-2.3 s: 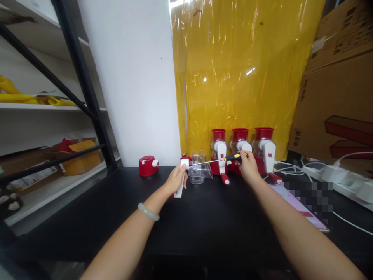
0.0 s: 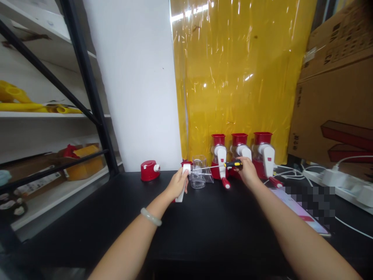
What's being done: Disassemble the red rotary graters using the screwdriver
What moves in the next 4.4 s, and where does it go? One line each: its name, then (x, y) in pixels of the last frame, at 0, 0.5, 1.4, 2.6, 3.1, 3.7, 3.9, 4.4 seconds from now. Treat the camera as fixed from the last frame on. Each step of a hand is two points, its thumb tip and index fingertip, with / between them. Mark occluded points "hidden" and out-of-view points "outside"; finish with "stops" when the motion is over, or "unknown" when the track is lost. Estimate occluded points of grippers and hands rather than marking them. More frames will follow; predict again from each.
right hand: (239, 158)/(238, 159) (247, 154)/(241, 159) (240, 157)/(240, 159) (238, 155)/(236, 162) (240, 154)/(237, 158) (238, 158)/(238, 154) stops

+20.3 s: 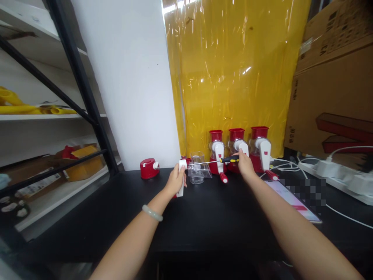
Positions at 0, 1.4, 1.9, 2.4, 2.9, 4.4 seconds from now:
right hand: (238, 148)/(233, 157) (236, 153)/(235, 153) (235, 150)/(235, 155) (236, 154)/(234, 154) (239, 156)/(237, 154) (236, 154)/(236, 153)

